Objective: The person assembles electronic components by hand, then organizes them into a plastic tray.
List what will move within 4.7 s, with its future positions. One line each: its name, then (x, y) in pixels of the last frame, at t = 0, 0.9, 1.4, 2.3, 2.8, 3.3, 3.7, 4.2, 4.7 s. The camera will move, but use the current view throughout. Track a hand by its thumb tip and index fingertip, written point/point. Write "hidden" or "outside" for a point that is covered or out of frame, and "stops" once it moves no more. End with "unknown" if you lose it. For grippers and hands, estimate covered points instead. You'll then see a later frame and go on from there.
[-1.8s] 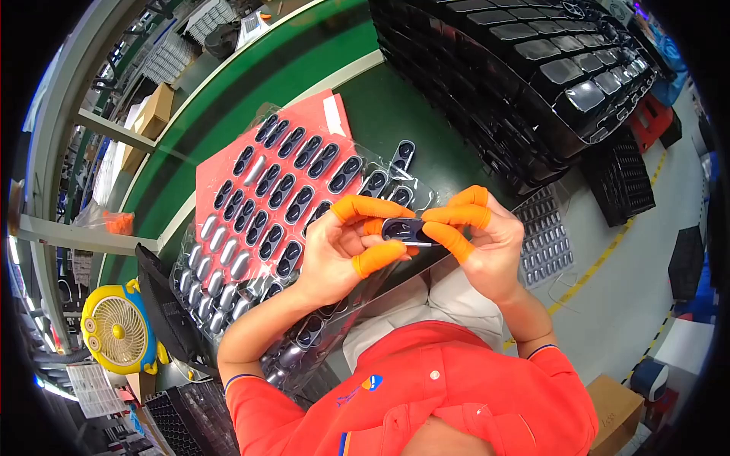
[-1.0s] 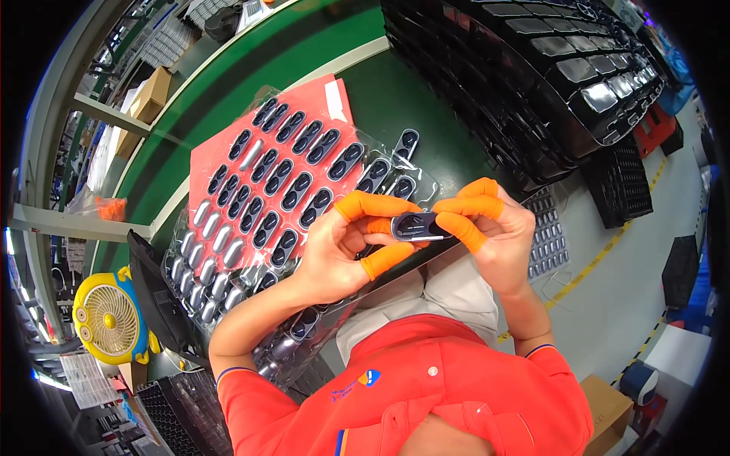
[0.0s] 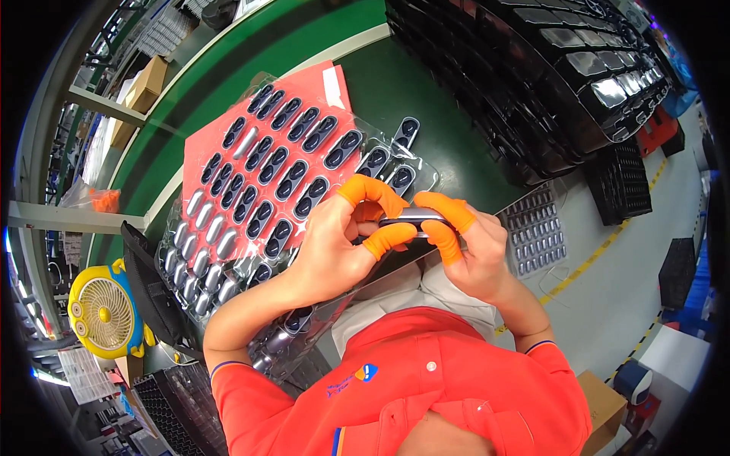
silver oval case shell: (413, 221) (405, 240) (414, 223) (420, 247) (435, 230) (437, 227) (431, 234) (425, 237) (398, 253)
black oval insert: (414, 226) (406, 242) (414, 223) (420, 250) (435, 230) (436, 227) (430, 233) (423, 236) (397, 252)
left hand: (408, 231)/(396, 207) (404, 243)/(409, 224) (401, 224)/(407, 208) (408, 243)/(409, 225) (407, 242)/(424, 206) (403, 237)/(412, 189) (425, 270)/(424, 212) (423, 261)/(422, 205) (395, 277)/(390, 236)
right hand: (427, 220)/(426, 196) (425, 233)/(420, 217) (428, 214)/(424, 201) (425, 233)/(409, 235) (446, 194)/(415, 224) (462, 191)/(416, 204) (468, 211)/(422, 198) (458, 246)/(427, 201) (405, 268)/(403, 232)

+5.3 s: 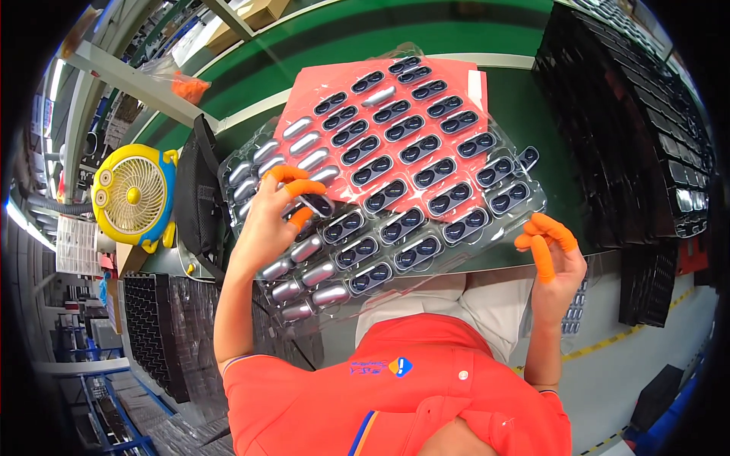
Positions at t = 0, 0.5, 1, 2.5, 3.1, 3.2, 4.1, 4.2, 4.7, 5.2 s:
silver oval case shell: (324, 174) hidden hidden (547, 229) (549, 230) (544, 230) (539, 236) (552, 229) (537, 258) (554, 245)
black oval insert: hidden hidden hidden (540, 228) (542, 231) (535, 237) (530, 238) (542, 231) (528, 262) (544, 247)
left hand: (307, 211)/(316, 188) (308, 184)/(320, 173) (311, 187)/(312, 169) (529, 238)/(546, 206) (527, 228)/(537, 209) (530, 235)/(540, 215) (523, 232)/(524, 224) (538, 228)/(535, 223) (520, 240)/(532, 230) (519, 238)/(535, 212)
right hand: (535, 239)/(537, 216) (570, 257)/(571, 243) unknown

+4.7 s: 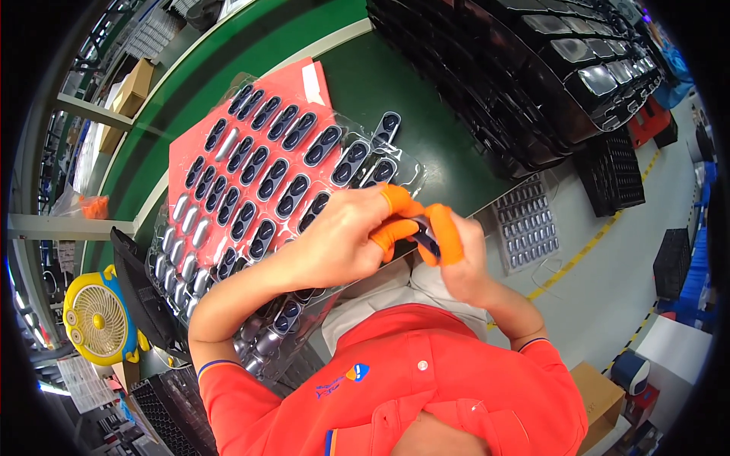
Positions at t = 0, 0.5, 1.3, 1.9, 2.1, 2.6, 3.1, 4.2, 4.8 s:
silver oval case shell: (423, 238) (435, 217) (392, 233) (204, 250) (202, 248) hidden hidden (212, 250) (212, 250)
black oval insert: (424, 239) (435, 217) (391, 233) (203, 250) (202, 248) hidden hidden hidden hidden
silver oval case shell: (200, 233) (200, 233) (200, 233) (200, 233) hidden hidden hidden (386, 192) (391, 195)
left hand: (402, 223)/(410, 208) (393, 225)/(403, 188) (385, 245)/(374, 190) (203, 265)/(197, 241) (205, 268)/(215, 249) (196, 247)/(191, 234) (192, 219)/(181, 191) (369, 213)/(377, 160) (373, 215)/(383, 163)
right hand: (430, 213)/(412, 227) (456, 189)/(418, 205) (395, 244)/(385, 209) (404, 206)/(402, 169) (428, 197)/(424, 168) (635, 146)/(635, 121) outside (433, 178)/(431, 154) (430, 189)/(432, 172)

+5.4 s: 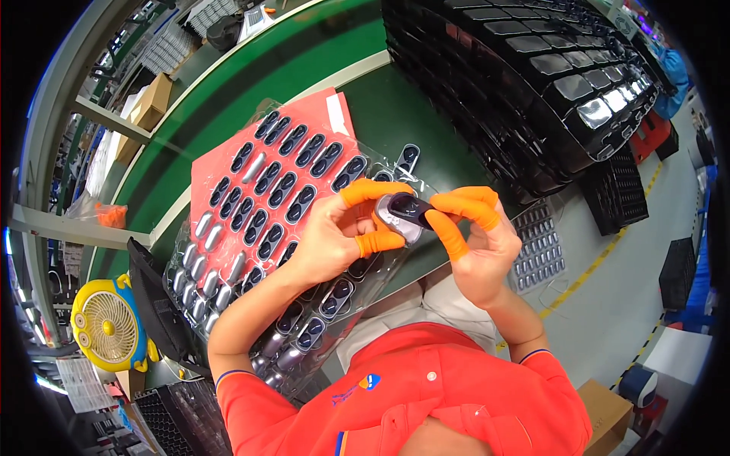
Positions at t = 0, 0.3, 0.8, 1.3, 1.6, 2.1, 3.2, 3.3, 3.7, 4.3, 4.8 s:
silver oval case shell: (398, 219) (406, 224) (402, 230) (402, 233) (399, 240) (399, 240) (428, 220) (429, 220) (415, 231) (415, 206) (416, 255)
black oval insert: (413, 210) (409, 222) (407, 227) (403, 241) (401, 241) (400, 242) (428, 219) (428, 218) (414, 231) (414, 203) (415, 256)
left hand: (397, 242)/(406, 200) (398, 244)/(406, 197) (393, 236)/(397, 208) (391, 236)/(395, 225) (404, 231)/(405, 226) (405, 234)/(404, 221) (401, 232)/(415, 206) (403, 228)/(415, 205) (392, 229)/(404, 216) (400, 218)/(401, 214) (401, 243)/(402, 222)
right hand: (432, 219)/(438, 203) (430, 229)/(433, 213) (423, 229)/(431, 205) (414, 237)/(415, 215) (417, 233)/(418, 214) (412, 230)/(410, 216) (421, 208)/(433, 194) (417, 211)/(433, 196) (415, 219)/(414, 208) (423, 201)/(413, 189) (412, 236)/(400, 242)

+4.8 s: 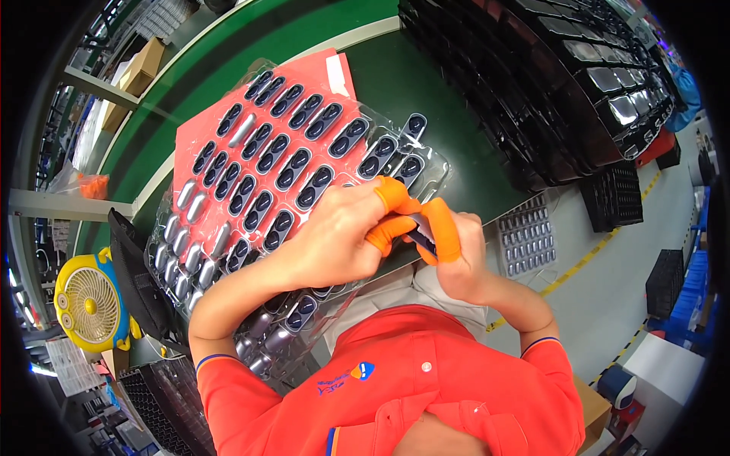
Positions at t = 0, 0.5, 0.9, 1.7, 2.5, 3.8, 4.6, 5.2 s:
silver oval case shell: (421, 237) (438, 209) (415, 209) (196, 231) (197, 225) hidden (203, 222) (203, 222)
black oval insert: (421, 239) (437, 208) (416, 208) (193, 232) (193, 227) hidden hidden hidden
silver oval case shell: (196, 207) (196, 207) (196, 207) hidden hidden (356, 163) (395, 164) (392, 171)
black oval insert: hidden hidden hidden hidden hidden (544, 46) (399, 161) (395, 170)
left hand: (406, 223)/(409, 200) (398, 211)/(417, 179) (385, 219)/(393, 173) (197, 234)/(216, 217) (206, 223)/(200, 209) (339, 168)/(354, 117) (382, 192)/(392, 133) (388, 176)/(395, 150)
right hand: (421, 217)/(403, 222) (453, 177)/(416, 201) (431, 189)/(400, 194) (407, 217)/(402, 189) (489, 211)/(481, 195) (573, 55)/(569, 31) (417, 166)/(427, 147) (407, 184)/(425, 163)

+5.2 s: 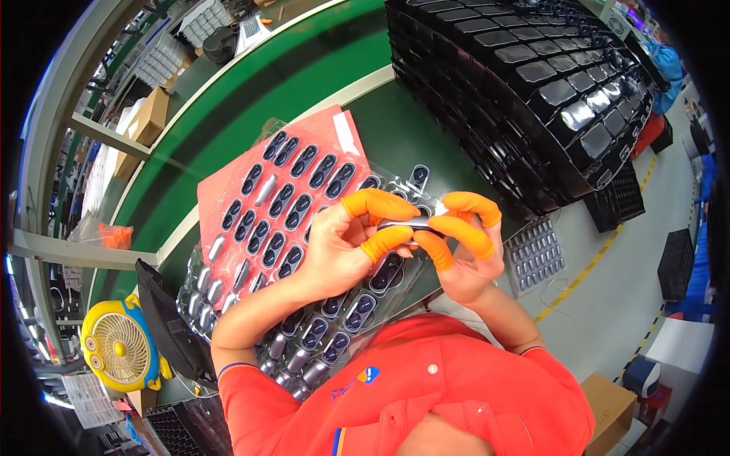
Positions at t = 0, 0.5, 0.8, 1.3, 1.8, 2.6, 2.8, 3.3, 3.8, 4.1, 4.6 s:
silver oval case shell: (406, 229) (415, 230) (417, 244) (421, 223) (429, 216) (439, 230) (443, 218) (421, 239) (413, 243) (218, 255) (225, 267)
black oval insert: (408, 227) (416, 237) (418, 233) (420, 228) (429, 215) (439, 230) (443, 218) (421, 238) (414, 242) (220, 254) (225, 267)
left hand: (403, 234)/(406, 212) (406, 234)/(406, 209) (410, 250)/(414, 229) (403, 226)/(412, 206) (408, 224)/(415, 209) (417, 228)/(428, 204) (396, 229)/(401, 191) (406, 256)/(405, 232) (387, 238)/(394, 230) (214, 254)/(215, 235) (212, 258)/(206, 250)
right hand: (418, 235)/(431, 220) (422, 240)/(425, 212) (424, 245)/(428, 227) (432, 223)/(432, 213) (446, 209)/(430, 201) (443, 207)/(424, 221) (465, 202)/(436, 197) (439, 246)/(418, 214) (415, 266)/(420, 228) (410, 260)/(408, 238) (526, 251)/(531, 236)

